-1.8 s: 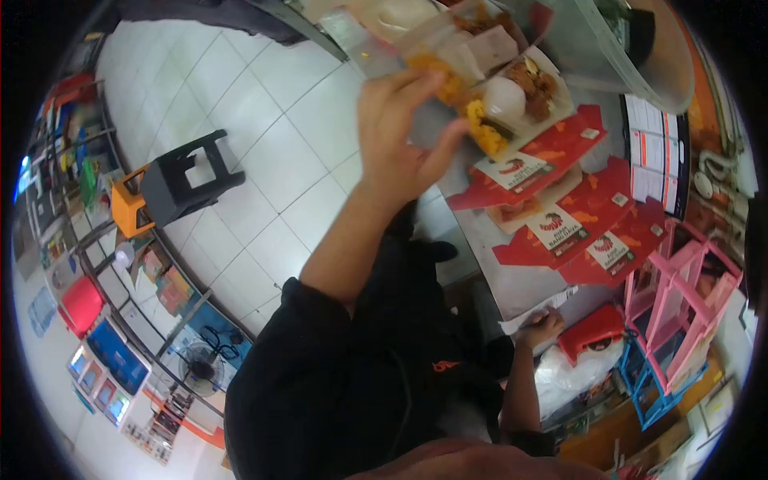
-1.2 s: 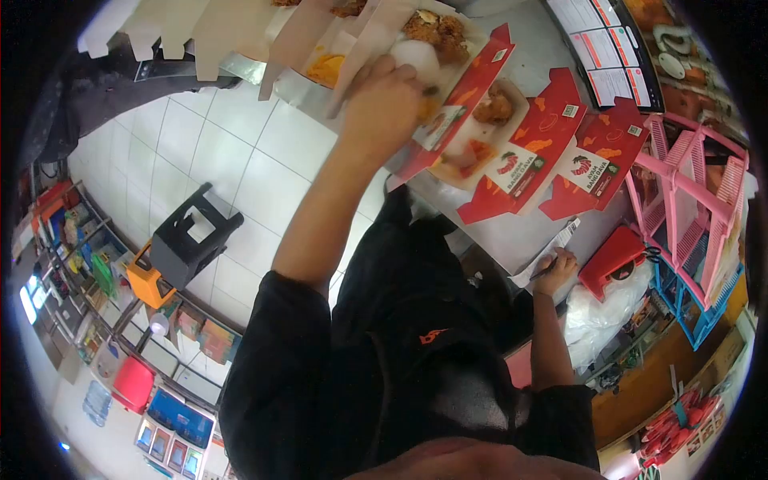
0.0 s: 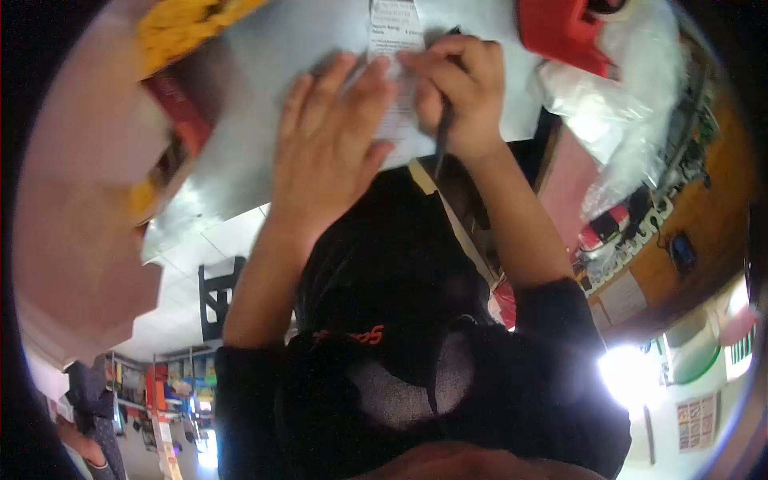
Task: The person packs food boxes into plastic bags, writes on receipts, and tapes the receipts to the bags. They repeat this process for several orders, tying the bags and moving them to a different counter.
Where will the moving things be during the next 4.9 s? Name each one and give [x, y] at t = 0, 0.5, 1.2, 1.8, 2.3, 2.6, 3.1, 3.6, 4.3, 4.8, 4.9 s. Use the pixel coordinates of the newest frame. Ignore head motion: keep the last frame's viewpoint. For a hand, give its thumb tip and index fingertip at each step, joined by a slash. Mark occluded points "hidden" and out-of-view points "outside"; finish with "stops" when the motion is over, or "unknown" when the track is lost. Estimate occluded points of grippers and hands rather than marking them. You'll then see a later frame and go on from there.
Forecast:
white paper order receipt: [396, 66] [402, 89] [401, 95] [397, 97] [400, 75] [381, 42] [385, 47] [390, 52] [386, 54] [404, 86] [403, 98]
black pen: [445, 114] [506, 99] [488, 124] [453, 137] [473, 142] [444, 144] [427, 139] [429, 141] [425, 152] [497, 146] [503, 127]
left hand: [388, 139]/[383, 86] [406, 133]/[373, 52] [389, 126]/[362, 57] [378, 129]/[360, 51] [396, 147]/[368, 55] [405, 148]/[363, 67] unknown
right hand: [426, 75]/[416, 56] [507, 105]/[514, 86] [475, 115]/[494, 110] [424, 117]/[438, 113] [430, 125]/[447, 122] [417, 94]/[410, 87] [407, 97]/[398, 80] [411, 101]/[406, 81] [407, 101]/[399, 83] [457, 94]/[455, 78] [492, 98]/[492, 73]

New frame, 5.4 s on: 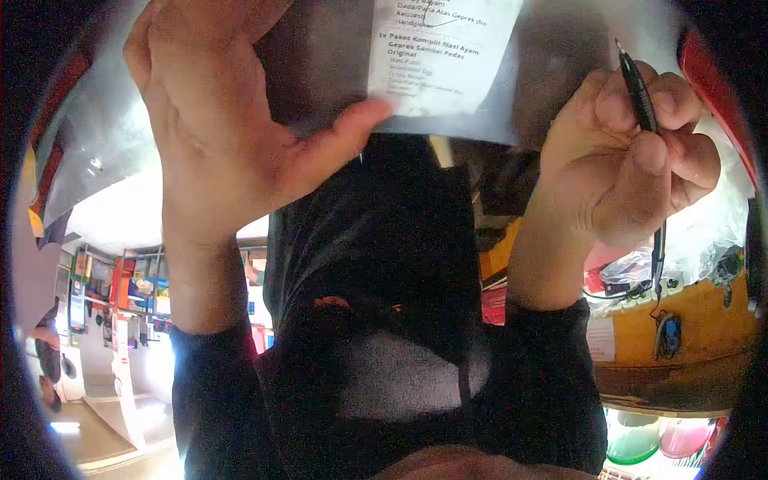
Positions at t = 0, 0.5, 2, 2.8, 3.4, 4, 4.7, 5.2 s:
white paper order receipt: [438, 42] [433, 49] outside hidden hidden hidden hidden hidden
black pen: [654, 162] [521, 176] hidden hidden hidden hidden hidden hidden
left hand: [354, 89]/outside [338, 63]/outside [334, 121]/outside unknown
right hand: [656, 154]/[683, 172] [446, 106]/[477, 115] unknown

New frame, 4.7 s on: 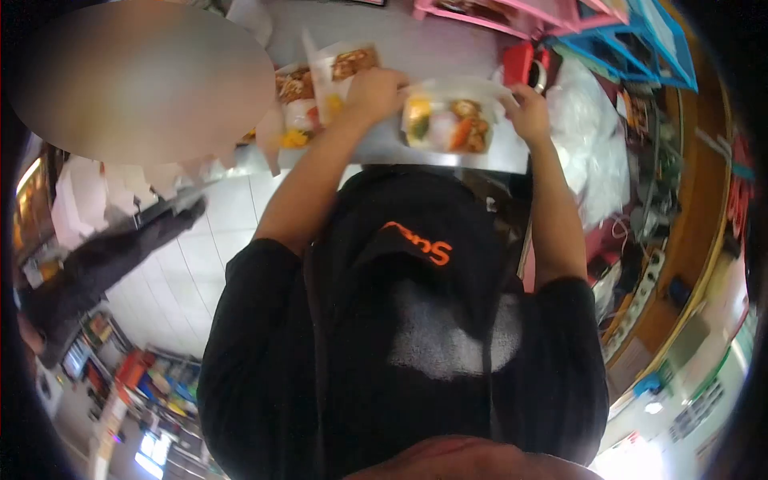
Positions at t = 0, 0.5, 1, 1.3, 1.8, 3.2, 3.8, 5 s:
red cardboard meal box: [449, 120] [464, 113] [463, 124] [469, 123] [460, 132] [439, 106] [437, 93] [447, 110]
left hand: [406, 90]/[400, 73] [438, 72]/[430, 64] [442, 156]/[429, 111] [441, 126]/[428, 103] [439, 155]/[427, 111] [448, 130]/[435, 93] [448, 127]/[427, 86] [438, 139]/[445, 94]
right hand: [503, 97]/[508, 88] [504, 87]/[509, 67] [491, 129]/[493, 106] [494, 121]/[490, 99] [484, 159]/[488, 111] [538, 120]/[535, 128] [452, 113]/[467, 119] [488, 130]/[500, 119]

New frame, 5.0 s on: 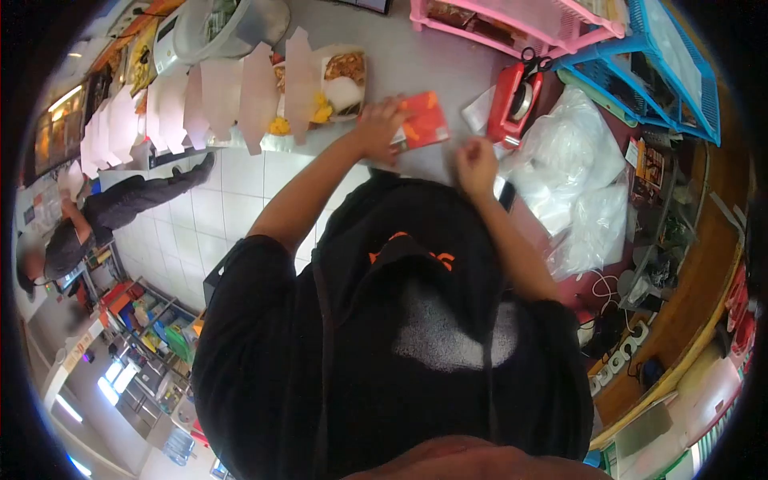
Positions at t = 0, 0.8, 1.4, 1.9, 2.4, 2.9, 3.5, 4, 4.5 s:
white paper order receipt: [478, 113] [476, 110] [420, 109] [335, 176] [381, 165] [412, 137] [412, 136] [408, 134] [406, 126]
left hand: [401, 149]/[414, 105] [464, 132]/[471, 65] [400, 174]/[409, 138] [331, 215]/[328, 93] [372, 234]/[368, 100] [411, 151]/[411, 111] [412, 144]/[400, 96] [370, 164]/[364, 153] [401, 135]/[404, 114]
right hand: [454, 148]/[471, 139] [507, 127]/[526, 124] [511, 148]/[504, 154] [494, 158]/[493, 159] [529, 144]/[521, 145] [511, 126]/[504, 127] [416, 126]/[428, 115] [413, 145]/[380, 99] [511, 119]/[522, 111]

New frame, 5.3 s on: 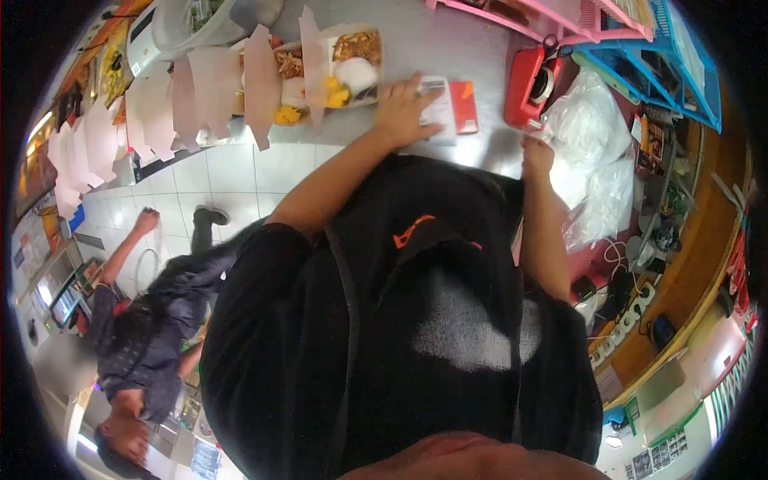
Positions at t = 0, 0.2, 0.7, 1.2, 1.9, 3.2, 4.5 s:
white paper order receipt: [437, 110] [438, 109] [437, 108] [473, 53] [421, 32] stops
red cardboard meal box: [439, 108] [438, 108] [437, 108] [476, 55] [420, 29] stops
red cardboard meal box: [352, 68] [352, 68] [352, 68] [349, 70] [384, 130] [411, 122] [420, 121]
left hand: [439, 124]/[440, 87] [438, 127]/[440, 85] [425, 124]/[415, 90] [355, 99]/[335, 109] [318, 116]/[311, 110] [369, 110]/[371, 84] [370, 89]/[374, 74]
right hand: [527, 136]/[523, 137] [488, 119]/[490, 117] [462, 104]/[464, 71] [461, 80]/[478, 26] [438, 95]/[432, 68] [466, 113]/[458, 90] [470, 97]/[464, 83]

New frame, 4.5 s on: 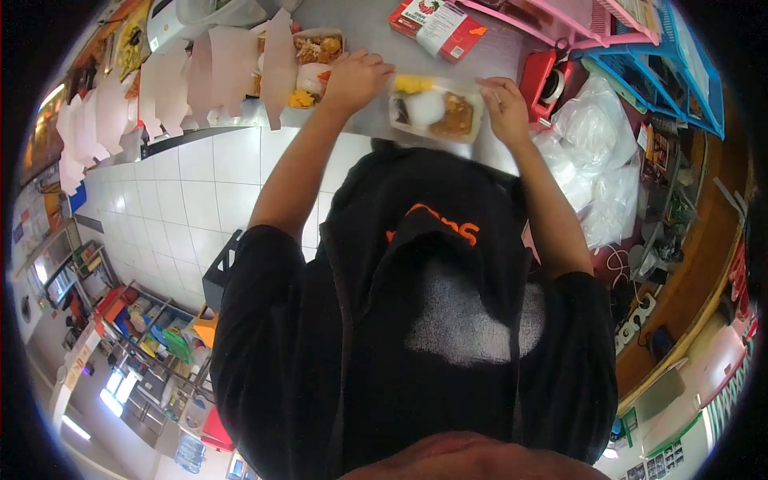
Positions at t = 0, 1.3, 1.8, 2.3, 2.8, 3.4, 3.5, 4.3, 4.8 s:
red cardboard meal box: [434, 109] [440, 110] [441, 109] [458, 110] [412, 82] [417, 77] [414, 76] [478, 112] [476, 46]
red cardboard meal box: [312, 68] [312, 68] [312, 68] [312, 68] [312, 68] [312, 68] [312, 68] [312, 71] [318, 84]
left hand: [386, 77]/[391, 62] [414, 122]/[407, 88] [412, 126]/[433, 92] [431, 131]/[453, 98] [416, 112]/[408, 74] [420, 114]/[402, 71] [419, 113]/[401, 69] [326, 97]/[308, 105] [314, 112]/[298, 109]
right hand: [484, 91]/[478, 77] [455, 143]/[473, 96] [461, 134]/[450, 86] [458, 128]/[466, 83] [548, 107]/[548, 115] [431, 105]/[438, 111] [420, 104]/[434, 107] [453, 129]/[496, 109] [338, 80]/[340, 72]

